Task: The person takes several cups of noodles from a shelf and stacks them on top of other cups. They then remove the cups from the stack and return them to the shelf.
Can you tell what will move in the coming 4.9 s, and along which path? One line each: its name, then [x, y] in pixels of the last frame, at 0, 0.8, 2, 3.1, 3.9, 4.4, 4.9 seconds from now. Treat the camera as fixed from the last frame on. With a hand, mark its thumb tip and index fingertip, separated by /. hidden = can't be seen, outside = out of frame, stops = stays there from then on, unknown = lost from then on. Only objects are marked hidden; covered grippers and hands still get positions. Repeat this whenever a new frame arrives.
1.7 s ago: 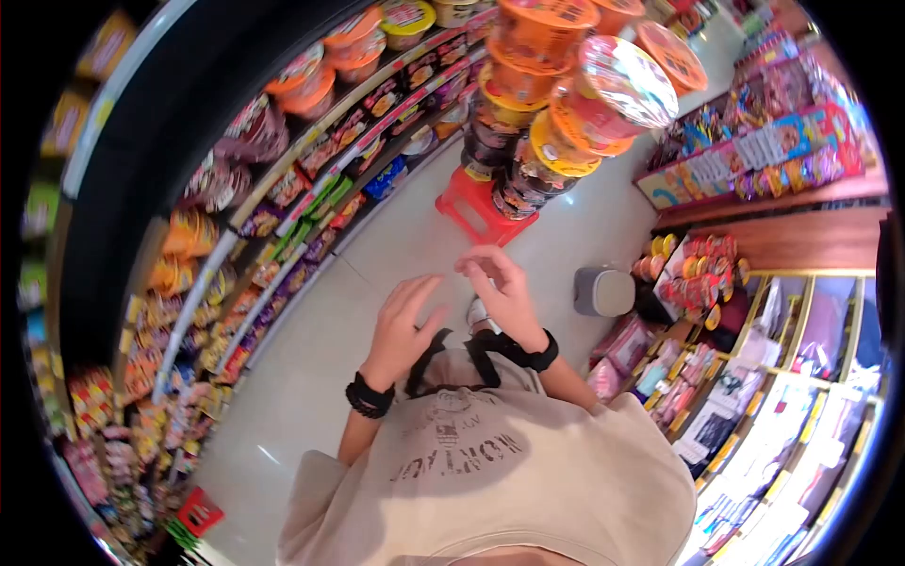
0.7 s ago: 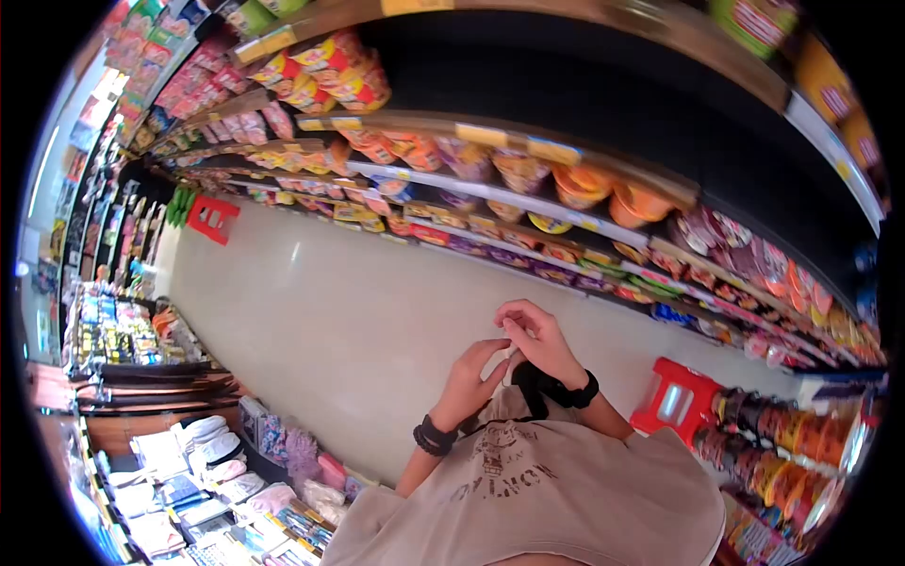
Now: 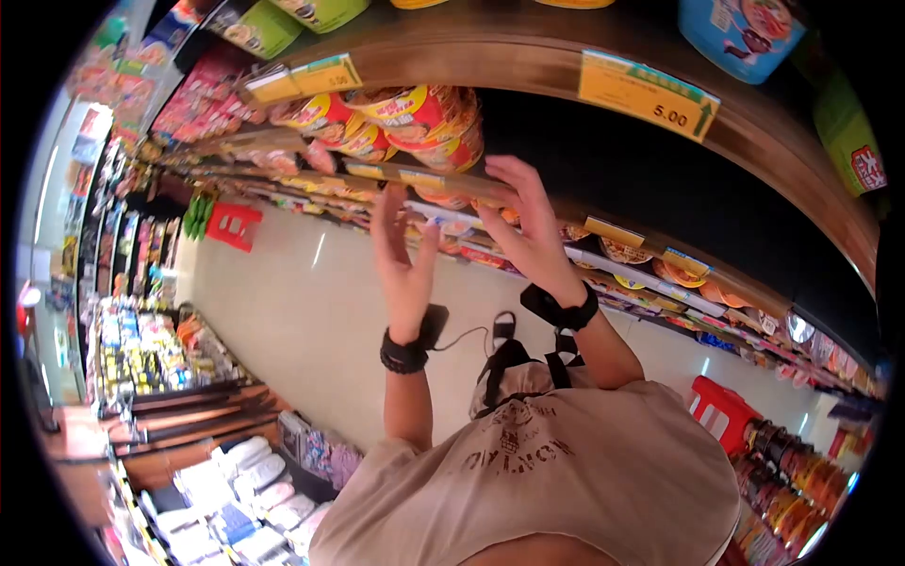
red braised beef noodle cup: [413, 110] [588, 208] outside hidden hidden hidden hidden
left hand: [429, 229]/[385, 190] [524, 278]/[507, 227] [768, 549]/[793, 540] unknown
right hand: [480, 216]/[493, 159] [535, 274]/[633, 247] outside unknown

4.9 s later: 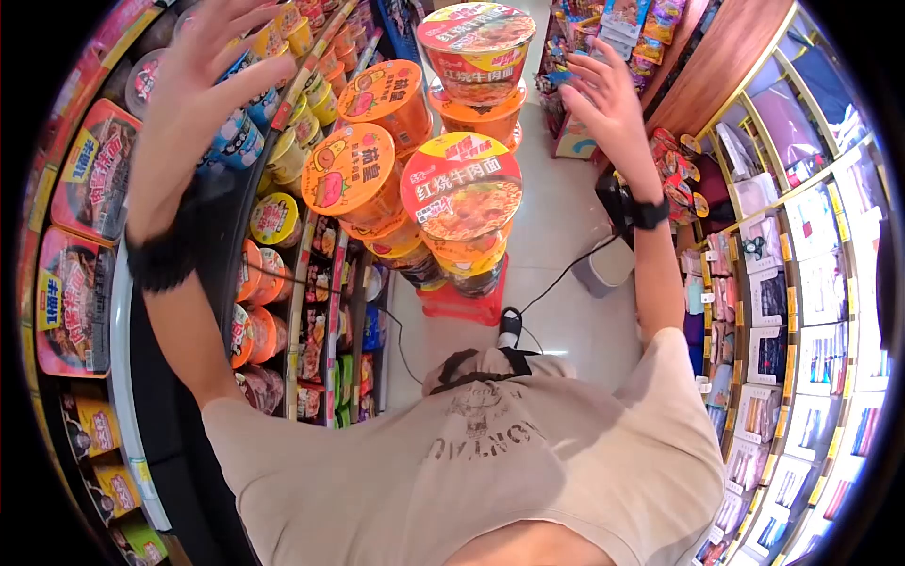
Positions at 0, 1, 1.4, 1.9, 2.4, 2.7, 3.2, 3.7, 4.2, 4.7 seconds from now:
red braised beef noodle cup: hidden hidden outside outside outside outside outside outside [351, 552] [276, 458]
left hand: [280, 54]/outside [388, 508]/[377, 492] outside/[383, 564] outside outside outside outside outside outside/[310, 552] [281, 486]/[235, 441]
right hand: [565, 90]/[590, 44] [399, 505]/[390, 491] [395, 559]/[386, 553] outside outside outside outside outside outside [334, 515]/[313, 501]

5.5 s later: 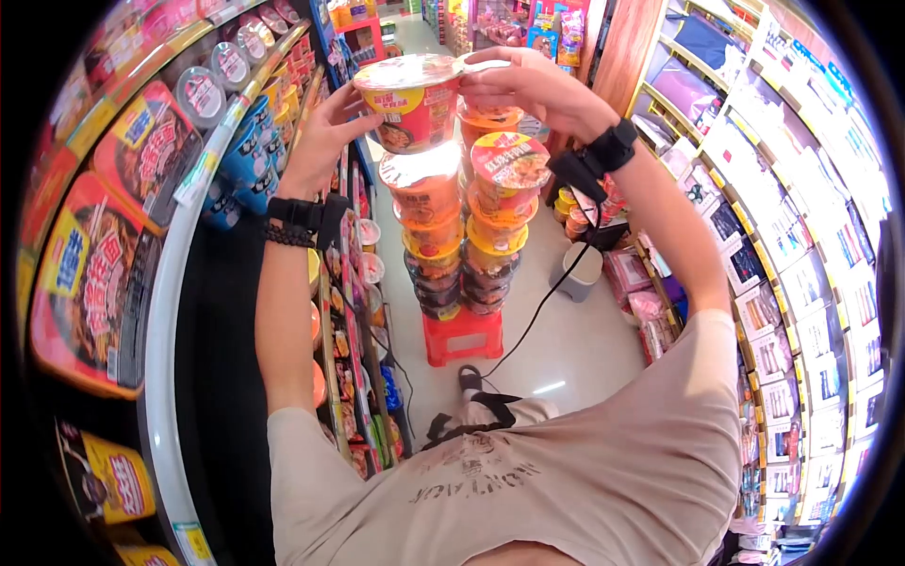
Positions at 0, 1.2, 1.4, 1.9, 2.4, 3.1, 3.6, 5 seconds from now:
left hand: [379, 116]/[373, 81] [381, 106]/[368, 79] [371, 112]/[356, 85] [364, 118]/[343, 92] [411, 342]/[401, 321] [487, 531]/[484, 522] outside unknown
right hand: [475, 72]/[464, 68] [446, 66]/[446, 55] [466, 63]/[459, 51] [543, 95]/[530, 78] [505, 343]/[493, 331] [516, 498]/[504, 493] outside unknown

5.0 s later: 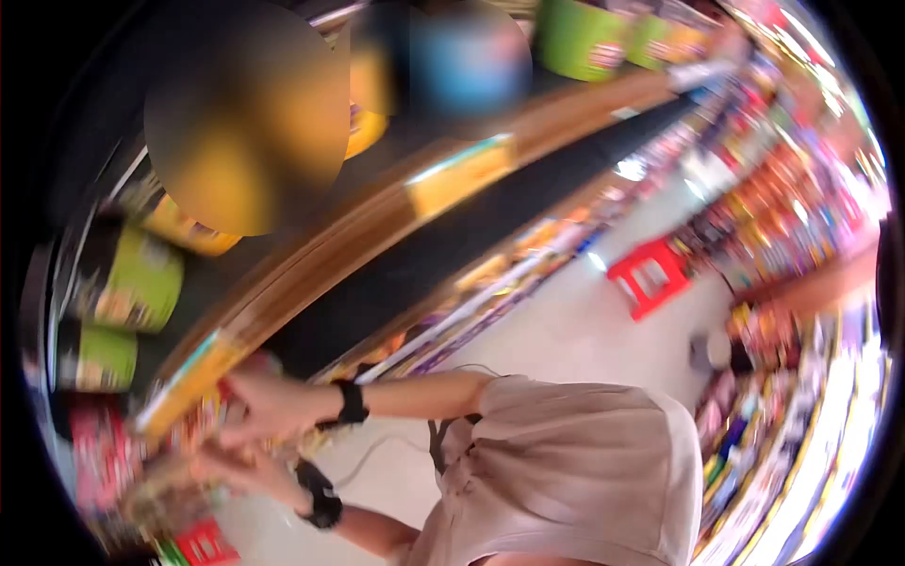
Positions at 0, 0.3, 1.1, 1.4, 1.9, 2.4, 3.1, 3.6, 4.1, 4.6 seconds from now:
red braised beef noodle cup: [226, 403] [289, 433] [726, 327] [746, 324] [780, 255] [810, 227] [819, 224] [809, 194] stops
left hand: [235, 430]/[191, 446] [309, 448]/[241, 462] [665, 354]/[674, 307] [697, 343]/[710, 302] [754, 267]/[759, 239] [795, 231]/[799, 209] [804, 229]/[809, 205] [798, 197]/[798, 177] stops
right hand: [233, 438]/[196, 372] [314, 456]/[295, 361] [708, 375]/[733, 341] [724, 363]/[745, 343] [770, 290]/[783, 281] [800, 254]/[812, 250] [815, 245]/[823, 241] [810, 214]/[819, 208] stops

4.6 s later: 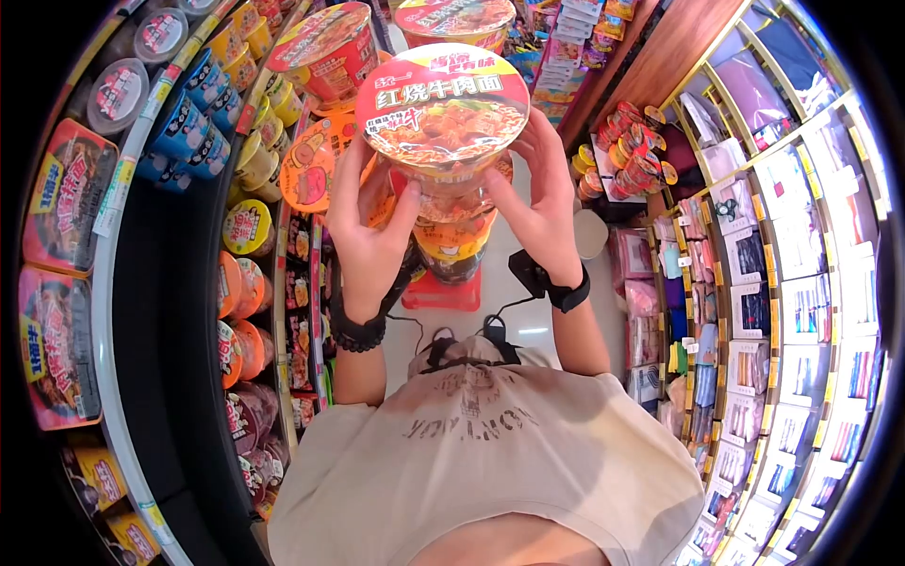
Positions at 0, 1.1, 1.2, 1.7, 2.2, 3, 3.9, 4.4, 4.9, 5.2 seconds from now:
left hand: [413, 185]/[369, 131] [406, 240]/[353, 193] [405, 277]/[368, 239] [398, 410]/[384, 383] [441, 541]/[420, 533] outside outside outside outside outside
right hand: [487, 177]/[523, 105] [518, 212]/[558, 158] [542, 234]/[577, 187] [423, 403]/[411, 395] [404, 520]/[398, 521] outside outside outside outside outside

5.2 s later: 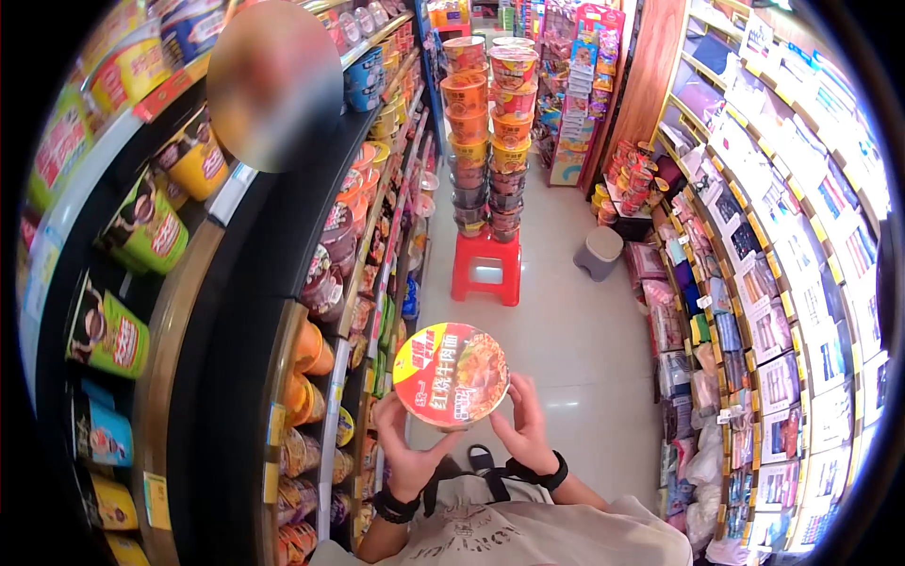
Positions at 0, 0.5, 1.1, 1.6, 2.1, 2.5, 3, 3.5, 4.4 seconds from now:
red braised beef noodle cup: [451, 375] [434, 243] [449, 111] [455, 63] [463, 61] [465, 63] [464, 67] stops
left hand: [458, 434]/[398, 395] [428, 291]/[394, 258] [442, 142]/[416, 119] [449, 83]/[428, 64] [451, 81]/[435, 64] [454, 82]/[438, 64] [454, 83]/[436, 65] [455, 84]/[436, 66] [444, 97]/[428, 79]
right hand: [489, 415]/[502, 374] [458, 281]/[474, 241] [464, 136]/[479, 109] [466, 88]/[479, 67] stops

